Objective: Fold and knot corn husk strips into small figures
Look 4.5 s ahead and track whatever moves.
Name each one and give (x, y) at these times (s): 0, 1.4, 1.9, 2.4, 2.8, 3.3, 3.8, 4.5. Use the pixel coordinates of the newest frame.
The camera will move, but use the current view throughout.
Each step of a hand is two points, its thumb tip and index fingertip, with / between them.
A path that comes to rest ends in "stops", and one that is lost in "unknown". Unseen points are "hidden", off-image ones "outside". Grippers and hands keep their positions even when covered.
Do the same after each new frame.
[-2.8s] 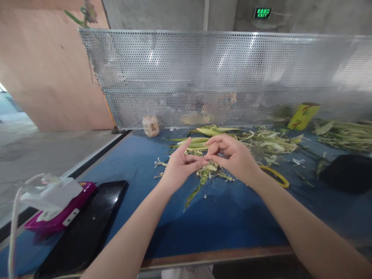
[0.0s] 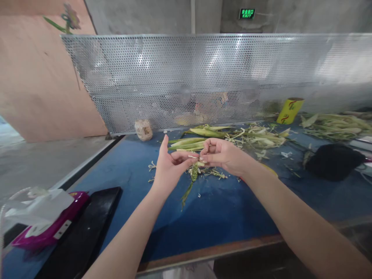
knotted corn husk figure with green stem: (194, 172) (198, 164) (197, 166) (192, 166) (192, 163) (190, 166) (189, 165) (191, 163)
left hand: (197, 158)/(165, 136) (197, 161)/(168, 134) (195, 158)/(178, 139) (193, 155)/(179, 144) (190, 155)/(178, 145) (188, 157)/(178, 145) (187, 158)/(181, 149) (187, 155)/(180, 147)
right hand: (200, 158)/(208, 151) (201, 152)/(210, 147) (197, 158)/(205, 152) (196, 152)/(193, 150) (194, 153)/(191, 150) (191, 161)/(188, 153) (193, 157)/(194, 149) (192, 158)/(190, 151)

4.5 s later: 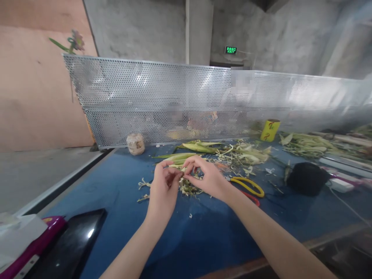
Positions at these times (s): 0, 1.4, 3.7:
knotted corn husk figure with green stem: (184, 182) (190, 193) (192, 186)
right hand: (185, 177)/(183, 169) (188, 182)/(192, 169) (191, 172)/(193, 162)

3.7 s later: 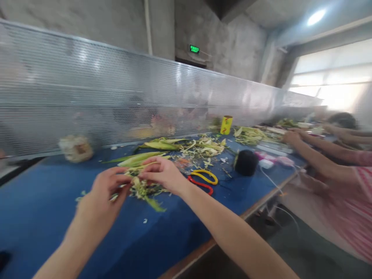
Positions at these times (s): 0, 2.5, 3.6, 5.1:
knotted corn husk figure with green stem: (141, 193) (149, 200) (150, 199) (141, 196)
right hand: (139, 177)/(144, 166) (146, 186)/(140, 173) (147, 187)/(143, 176) (136, 184)/(136, 188)

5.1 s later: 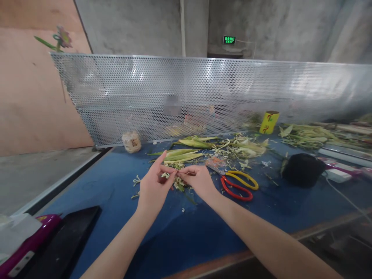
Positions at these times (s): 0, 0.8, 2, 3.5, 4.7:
left hand: (175, 172)/(164, 151) (176, 173)/(169, 156) (174, 173)/(173, 158) (177, 179)/(175, 156) (176, 174)/(154, 152)
right hand: (177, 173)/(176, 176) (181, 179)/(181, 181) (181, 172)/(180, 173) (182, 182)/(186, 184) (186, 179)/(185, 182)

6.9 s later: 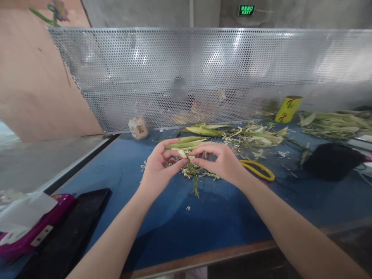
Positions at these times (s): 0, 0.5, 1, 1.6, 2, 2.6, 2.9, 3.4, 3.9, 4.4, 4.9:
knotted corn husk figure with green stem: (193, 170) (190, 171) (190, 176) (193, 171) (188, 176) (184, 176) (182, 175) (178, 174) (179, 173) (183, 175) (185, 176)
left hand: (188, 160)/(179, 141) (188, 159)/(180, 144) (189, 158)/(184, 146) (183, 152)/(180, 147) (189, 160)/(184, 152) (187, 161)/(182, 146) (183, 161)/(179, 145) (175, 155)/(167, 141) (171, 152)/(163, 141) (185, 160)/(179, 150) (200, 165)/(201, 159)
right hand: (192, 160)/(189, 158) (195, 158)/(190, 159) (196, 155)/(195, 158) (193, 161)/(194, 158) (193, 159)/(194, 157) (192, 162)/(194, 155) (194, 159)/(194, 155) (196, 157)/(198, 157) (202, 151)/(204, 147) (200, 158)/(199, 156) (207, 144)/(208, 143)

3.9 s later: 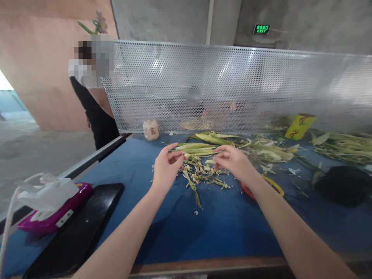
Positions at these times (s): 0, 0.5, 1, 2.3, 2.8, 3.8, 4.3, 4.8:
knotted corn husk figure with green stem: (191, 177) (194, 178) (196, 180) (194, 181) (197, 187) (199, 183) stops
left hand: (186, 155)/(178, 145) (198, 165)/(192, 155) (210, 171)/(211, 165) (206, 166)/(198, 153) (207, 170)/(203, 161) (206, 173)/(203, 163) (210, 173)/(202, 163) (210, 174)/(202, 163)
right hand: (214, 158)/(216, 154) (212, 164)/(211, 163) (221, 152)/(222, 151) (211, 166)/(206, 160) (205, 170)/(207, 169) (205, 179)/(210, 185) stops

